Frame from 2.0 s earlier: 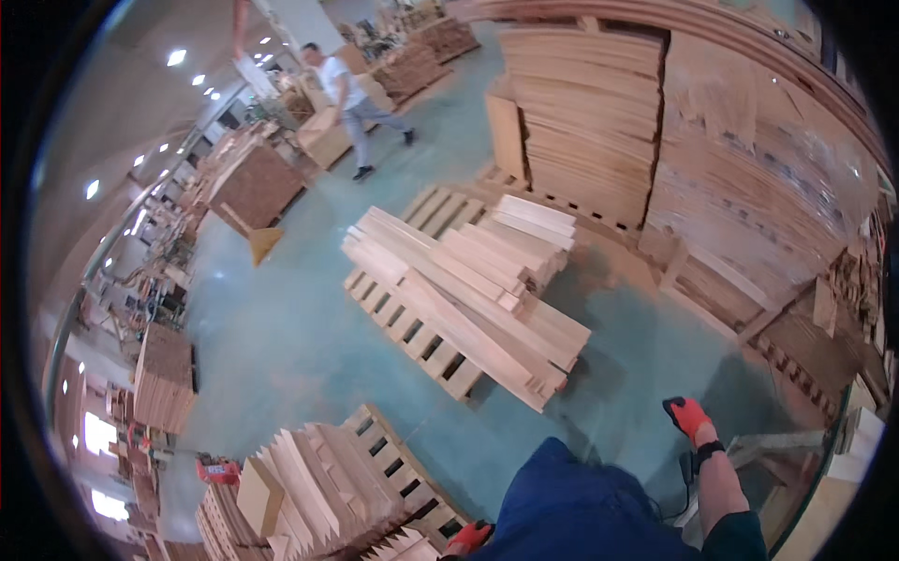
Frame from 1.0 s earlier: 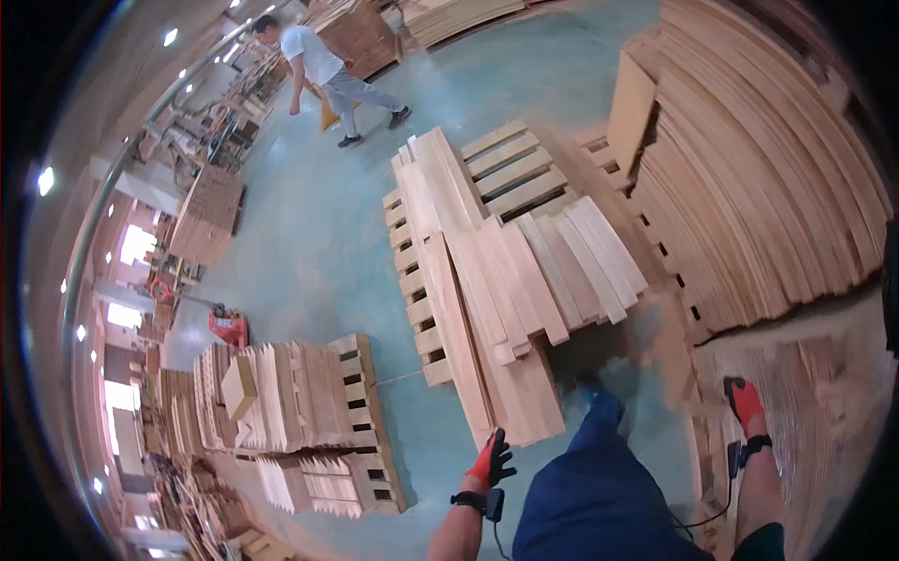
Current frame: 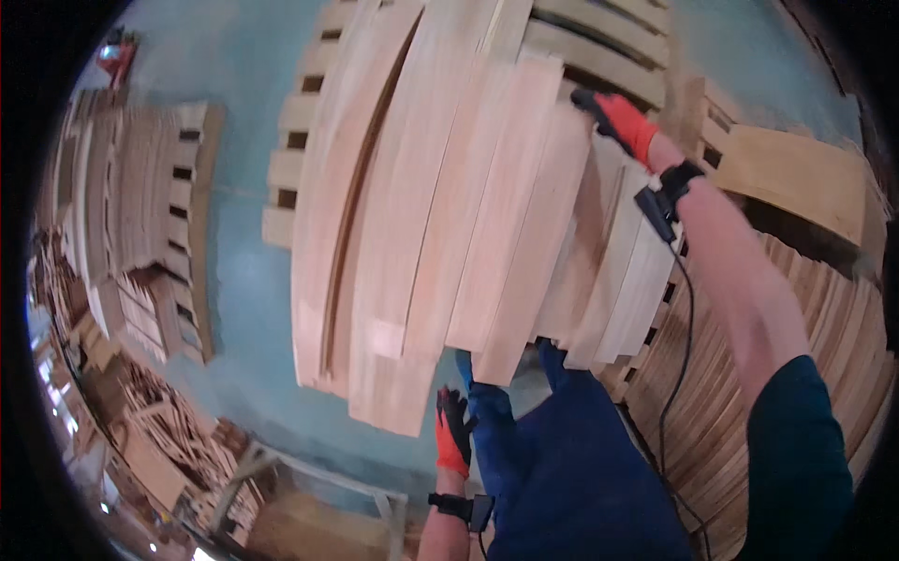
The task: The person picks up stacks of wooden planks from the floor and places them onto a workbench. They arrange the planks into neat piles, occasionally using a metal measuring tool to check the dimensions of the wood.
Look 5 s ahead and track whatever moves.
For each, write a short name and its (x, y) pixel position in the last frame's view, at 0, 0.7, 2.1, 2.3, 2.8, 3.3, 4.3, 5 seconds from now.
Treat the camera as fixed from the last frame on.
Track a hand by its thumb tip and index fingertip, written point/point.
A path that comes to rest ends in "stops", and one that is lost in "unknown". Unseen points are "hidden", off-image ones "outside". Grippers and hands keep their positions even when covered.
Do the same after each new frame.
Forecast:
bundle of short wooden planks: (531, 238) (534, 252) (584, 327) (579, 402) outside outside outside outside
left hand: (445, 398)/(445, 386) (469, 357)/(460, 336) (453, 396)/(464, 374) (449, 457)/(458, 435) outside outside outside outside
right hand: (578, 96)/(582, 110) (595, 127)/(569, 107) (672, 253)/(664, 210) (700, 287)/(679, 275) (615, 442)/(596, 383) outside outside outside

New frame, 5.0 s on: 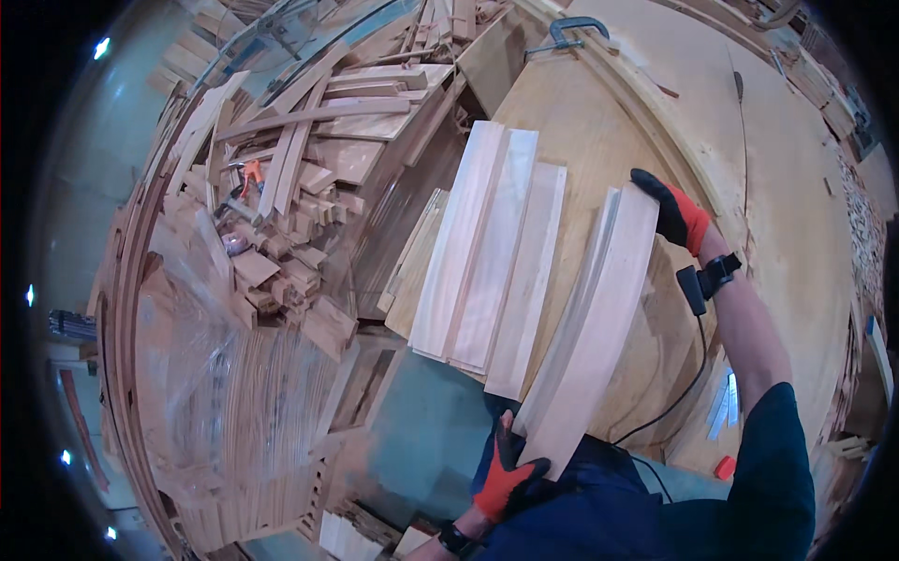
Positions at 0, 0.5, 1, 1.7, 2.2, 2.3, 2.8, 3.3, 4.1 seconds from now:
bundle of short wooden planks: (593, 331) (598, 312) (599, 316) (614, 310) (620, 311) (622, 311) (613, 307) (578, 282) (520, 248)
pale wooden plank: (528, 278) (528, 278) (530, 281) (555, 291) (562, 290) (571, 292) (455, 240) (459, 244) (470, 243)
left hand: (545, 464)/(503, 415) (530, 426)/(499, 392) (529, 398)/(484, 378) (557, 402)/(505, 375) (555, 394)/(525, 382) (557, 393)/(539, 386) (408, 342)/(412, 336) (446, 314)/(430, 274) (472, 312)/(454, 271)
right hand: (643, 177)/(628, 183) (637, 289)/(629, 278) (616, 300)/(607, 298) (620, 307)/(614, 286) (624, 307)/(616, 282) (626, 308)/(617, 282) (618, 301)/(612, 279) (599, 277)/(594, 270) (517, 250)/(591, 217)

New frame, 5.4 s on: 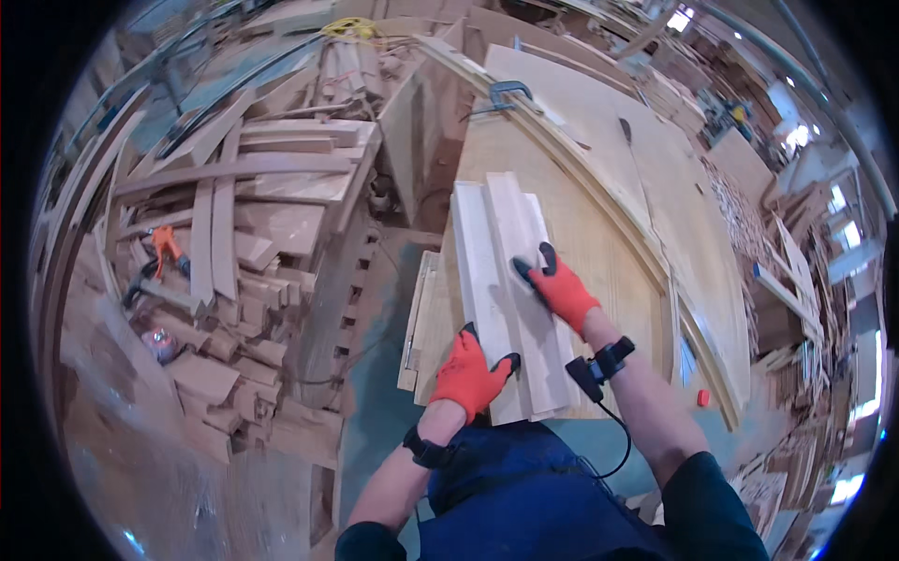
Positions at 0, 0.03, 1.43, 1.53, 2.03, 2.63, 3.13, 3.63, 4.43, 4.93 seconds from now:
bundle of short wooden planks: (530, 295) (532, 296) (535, 290) (535, 290) (535, 290) (535, 290) (526, 292) (529, 290) (534, 274) (532, 288)
pale wooden plank: (482, 300) (484, 300) (486, 295) (489, 297) (490, 297) (477, 293) (467, 296) (501, 299) (511, 294) (494, 302)
pale wooden plank: (548, 273) (548, 273) (556, 289) (556, 289) (594, 289) (510, 286) (493, 295) hidden hidden hidden
left hand: (511, 363)/(468, 331) (509, 362)/(466, 331) (495, 365)/(465, 327) (497, 362)/(466, 324) (476, 346)/(444, 308) (458, 296)/(455, 281) (447, 308)/(447, 296) (486, 310)/(467, 293) (467, 313)/(475, 302) (492, 328)/(471, 301)
right hand: (524, 278)/(556, 252) (539, 270)/(564, 255) (544, 320)/(550, 338) (544, 322)/(554, 334) (597, 319)/(608, 327) (502, 333)/(521, 305) (525, 318)/(524, 308) (529, 316)/(524, 310) (502, 316)/(539, 264) (522, 320)/(545, 285)

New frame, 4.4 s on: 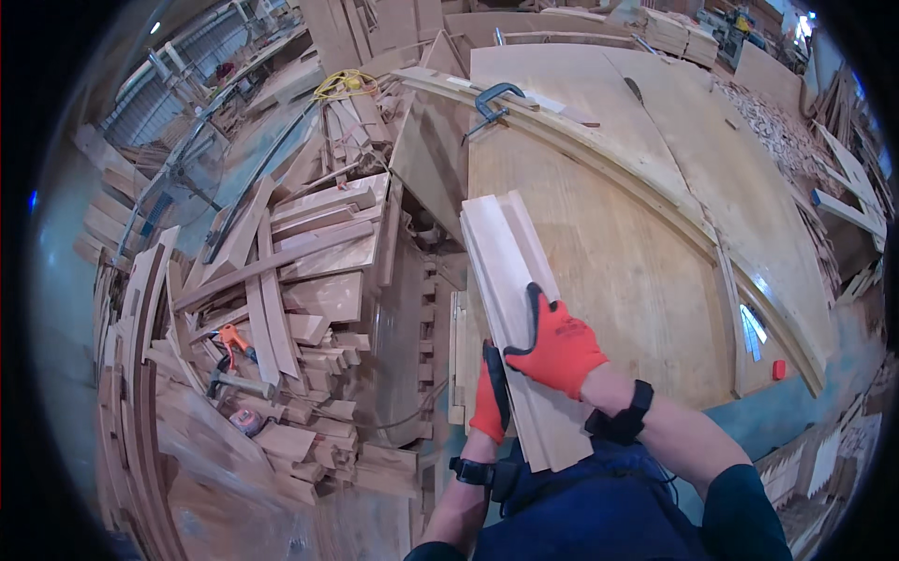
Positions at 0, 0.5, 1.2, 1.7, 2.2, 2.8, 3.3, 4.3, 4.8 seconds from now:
bundle of short wooden planks: (541, 302) (546, 312) (541, 331) stops
pale wooden plank: (520, 330) (508, 337) (518, 360) stops
left hand: (493, 351)/(504, 333) (519, 360)/(499, 335) (476, 478)/(460, 468) outside outside outside outside outside outside
right hand: (512, 355)/(545, 289) (542, 348)/(562, 305) (589, 436)/(562, 390) (612, 464)/(591, 458) (580, 487)/(572, 476) (469, 507)/(467, 500) outside outside outside

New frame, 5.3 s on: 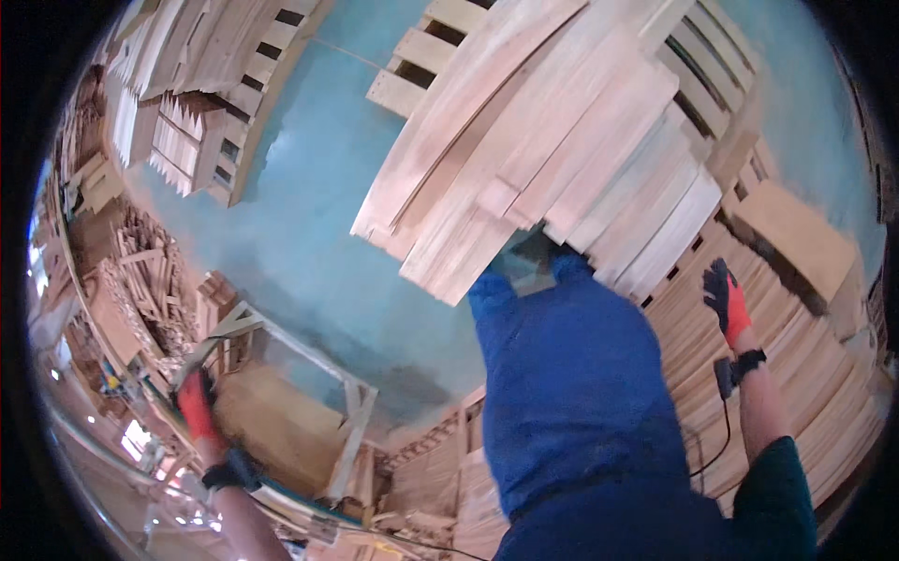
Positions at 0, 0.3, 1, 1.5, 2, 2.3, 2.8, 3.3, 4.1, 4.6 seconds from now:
bundle of short wooden planks: (607, 157) (607, 157) (621, 138) (621, 166) (609, 201) (598, 273) (486, 425) (327, 497) (277, 510) (294, 520)
left hand: (198, 374)/(206, 366) (501, 259)/(500, 250) (556, 239)/(544, 225) (539, 257)/(522, 244) (497, 282)/(501, 270) (458, 345)/(475, 325) (410, 437)/(398, 416) (360, 505)/(350, 500) (326, 501)/(331, 503) (296, 517)/(307, 506)
right hand: (728, 266)/(714, 262) (720, 104)/(710, 97) (652, 56)/(649, 73) (662, 98)/(650, 97) (665, 134)/(653, 130) (695, 196)/(679, 193) (639, 253)/(605, 270) (259, 398)/(273, 401) (239, 500)/(242, 494) (295, 521)/(298, 509)

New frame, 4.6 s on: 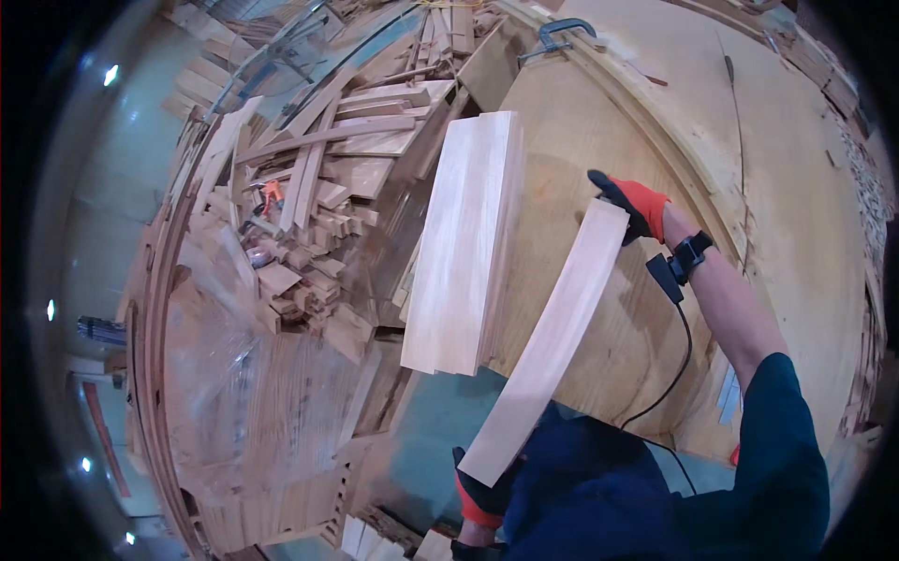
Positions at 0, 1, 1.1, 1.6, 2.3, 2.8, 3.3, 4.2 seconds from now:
bundle of short wooden planks: (553, 344) (519, 245) (520, 244) (530, 237) hidden hidden hidden hidden
left hand: (507, 454)/(501, 433) (487, 390)/(504, 372) (487, 395)/(505, 379) (479, 517)/(487, 513) (490, 555)/(502, 553) outside/(516, 555) outside/(481, 559) (472, 535)/(484, 526)
right hand: (597, 175)/(595, 198) (535, 238)/(543, 233) (538, 238)/(541, 233) (616, 201)/(587, 182) (379, 459)/(366, 452) (329, 526)/(333, 529) outside outside

